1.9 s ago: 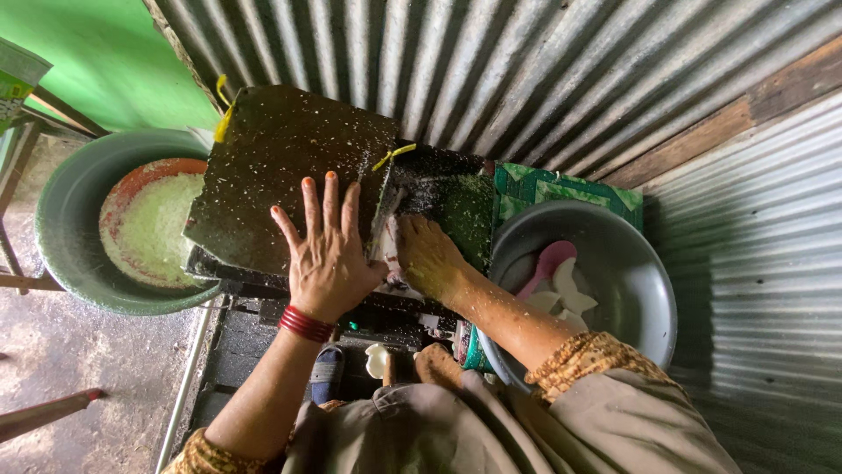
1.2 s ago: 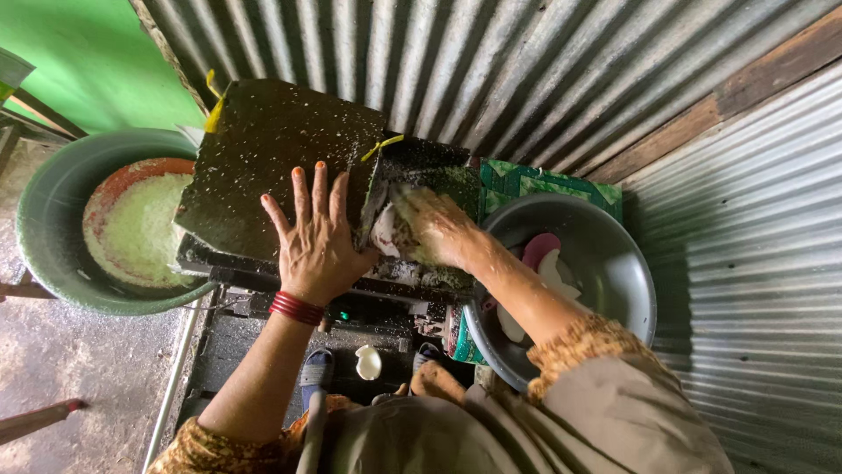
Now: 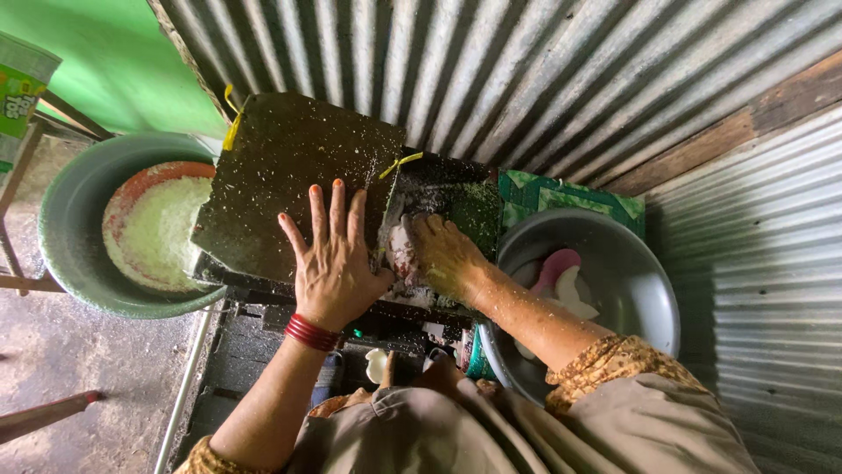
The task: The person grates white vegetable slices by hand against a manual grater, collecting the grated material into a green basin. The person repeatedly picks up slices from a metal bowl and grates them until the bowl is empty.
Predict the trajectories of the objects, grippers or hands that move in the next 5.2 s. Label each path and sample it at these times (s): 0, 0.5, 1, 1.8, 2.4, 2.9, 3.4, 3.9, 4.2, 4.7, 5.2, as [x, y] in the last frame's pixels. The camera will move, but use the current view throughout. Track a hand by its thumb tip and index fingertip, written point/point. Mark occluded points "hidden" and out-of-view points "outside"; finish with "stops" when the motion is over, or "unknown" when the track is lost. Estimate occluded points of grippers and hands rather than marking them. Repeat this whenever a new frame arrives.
small white coconut slices: [572, 292] [572, 292] [572, 292] [572, 292] [572, 292] [572, 292] [572, 292] [572, 292] [572, 292] [561, 281] [457, 203]
right hand: [418, 270]/[410, 219] [408, 275]/[404, 225] [402, 265]/[416, 232] [401, 261]/[403, 245] [413, 257]/[409, 242] [411, 258]/[409, 252] [410, 255]/[403, 248] [393, 253]/[387, 247] [465, 225]/[463, 214] [568, 281]/[573, 276] [456, 203]/[454, 204]

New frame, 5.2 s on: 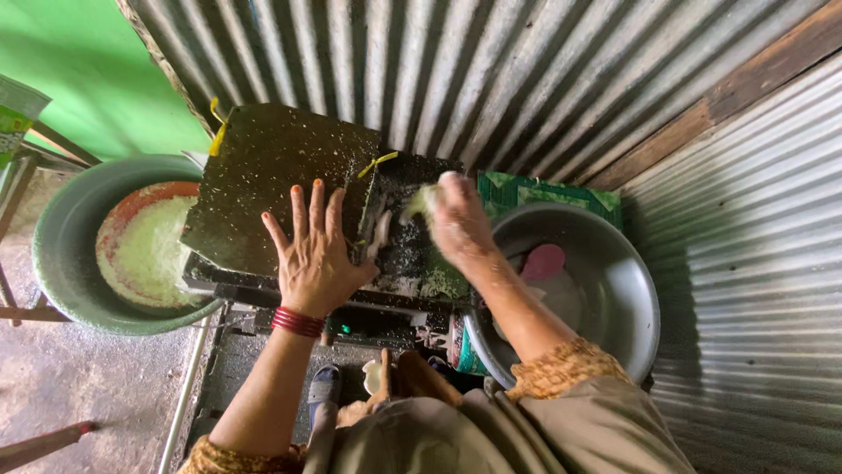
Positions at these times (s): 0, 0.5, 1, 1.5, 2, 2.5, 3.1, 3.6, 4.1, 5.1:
small white coconut slices: [426, 200] [395, 219] [396, 211] [394, 202] [389, 214] [391, 215] [383, 218] [390, 234] [381, 236] [383, 235]
right hand: [428, 200]/[426, 202] [393, 226]/[404, 215] [398, 216]/[386, 214] [392, 201]/[391, 205] [385, 226]/[385, 220] [407, 220]/[412, 210] [390, 238]/[394, 217] [397, 242]/[398, 225] [388, 251]/[375, 241] [392, 241]/[392, 225]

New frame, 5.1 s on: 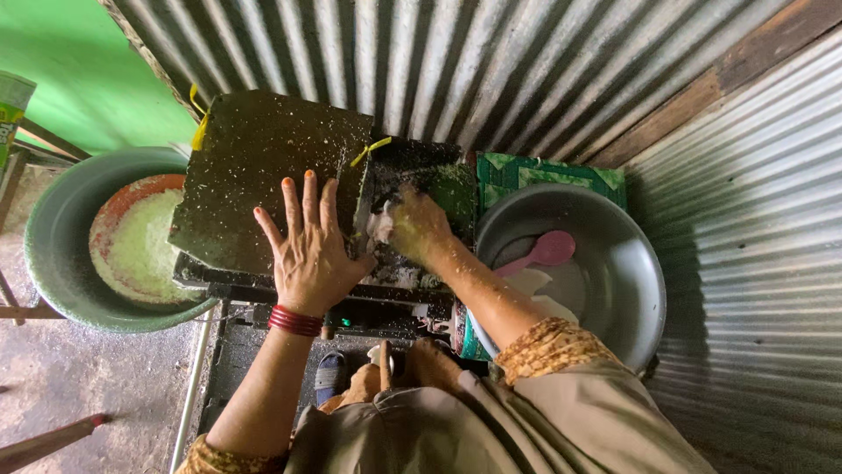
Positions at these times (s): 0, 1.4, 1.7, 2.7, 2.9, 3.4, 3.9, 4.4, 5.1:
white coconut slice: [528, 280] [528, 280] [528, 280] [528, 280] [528, 280] [528, 280] [528, 280] [539, 262] [375, 245]
left hand: [372, 260]/[327, 180] [368, 263]/[327, 181] [369, 261]/[327, 181] [370, 260]/[328, 182] [371, 258]/[327, 182] [377, 256]/[331, 179] [375, 240]/[323, 172] [377, 260]/[328, 179] [375, 250]/[325, 184]
right hand: [392, 230]/[392, 213] [395, 225]/[393, 223] [389, 230]/[390, 226] [400, 250]/[395, 243] [397, 251]/[393, 242] [383, 246]/[378, 240] [540, 270]/[541, 256] [545, 265]/[541, 254] [389, 262]/[385, 216]

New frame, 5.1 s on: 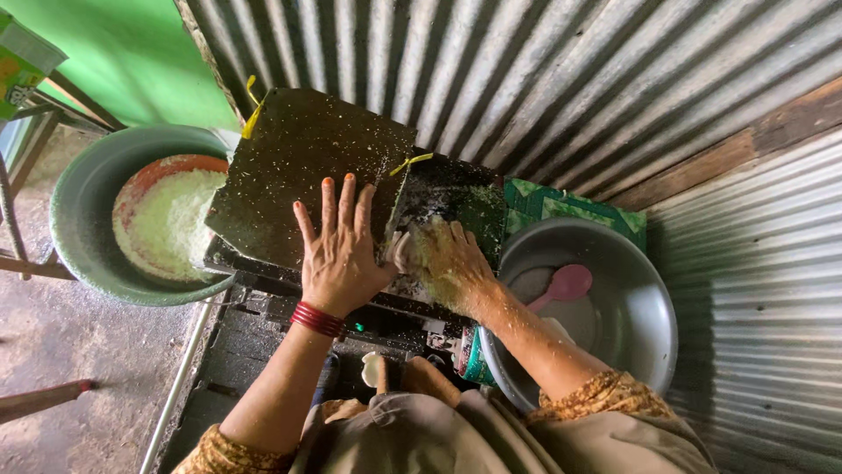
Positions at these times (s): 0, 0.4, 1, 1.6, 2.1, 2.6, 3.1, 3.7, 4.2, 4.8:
white coconut slice: [405, 250] [406, 250] [401, 247] [406, 246] [407, 245] [410, 231] [408, 240] [406, 243] [407, 242] [409, 250]
right hand: [410, 267]/[412, 221] [422, 271]/[417, 236] [402, 271]/[407, 219] [409, 262]/[426, 214] [412, 262]/[418, 218] [424, 257]/[438, 217] [428, 262]/[429, 236] [416, 270]/[421, 253] [419, 250]/[422, 236] [431, 263]/[421, 235]

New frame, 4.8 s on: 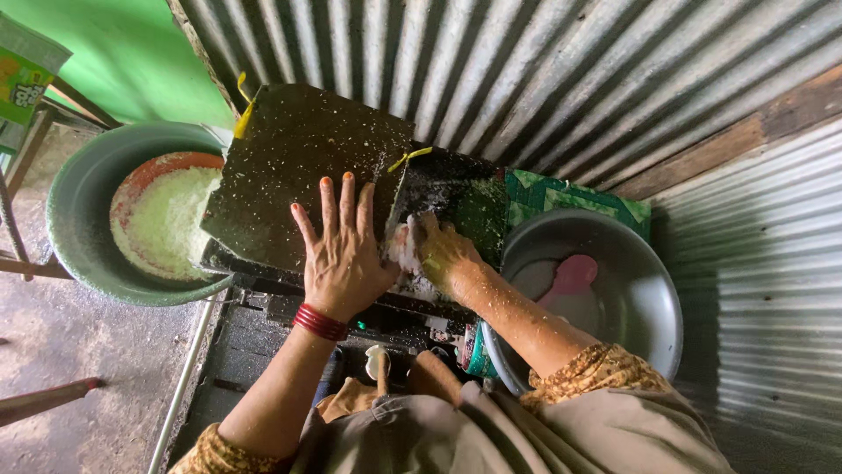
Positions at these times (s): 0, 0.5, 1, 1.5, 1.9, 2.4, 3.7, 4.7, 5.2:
right hand: [430, 257]/[419, 229] [427, 249]/[421, 232] [431, 253]/[428, 244] [426, 256]/[425, 249] [412, 254]/[414, 243] [424, 244]/[425, 225] [419, 245]/[422, 217] [415, 251]/[414, 225] [417, 250]/[421, 241]

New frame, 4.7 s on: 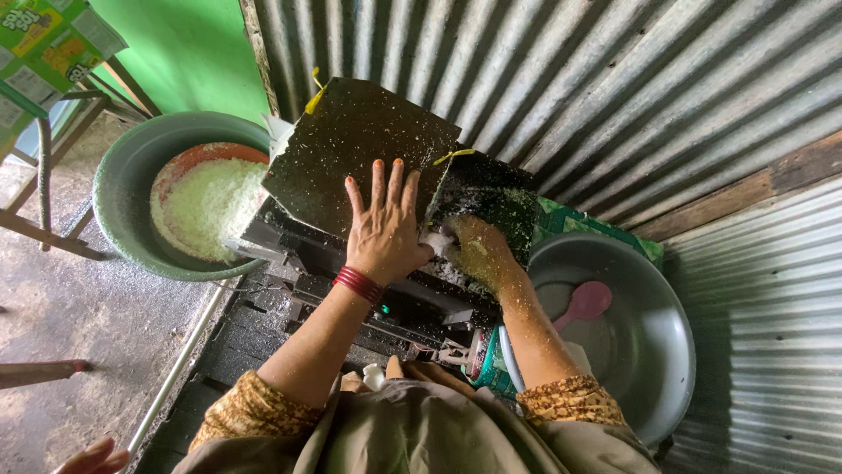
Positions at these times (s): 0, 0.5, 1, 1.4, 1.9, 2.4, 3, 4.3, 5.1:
broad white coconut slice: [575, 357] [575, 357] [575, 357] [575, 357] [575, 357] [575, 357] [630, 314] [441, 237] [438, 237]
left hand: [425, 247]/[409, 169] [426, 247]/[412, 169] [435, 235]/[414, 170] [435, 245]/[415, 172] [441, 246]/[421, 170] [441, 240]/[416, 167] [433, 255]/[417, 174] stops
right hand: [442, 250]/[445, 226] [443, 251]/[447, 244] [430, 242]/[431, 233] [438, 241]/[439, 230] [659, 245]/[630, 212] [583, 354]/[593, 324] [631, 327]/[647, 300] [437, 239]/[445, 212] [444, 254]/[450, 212]

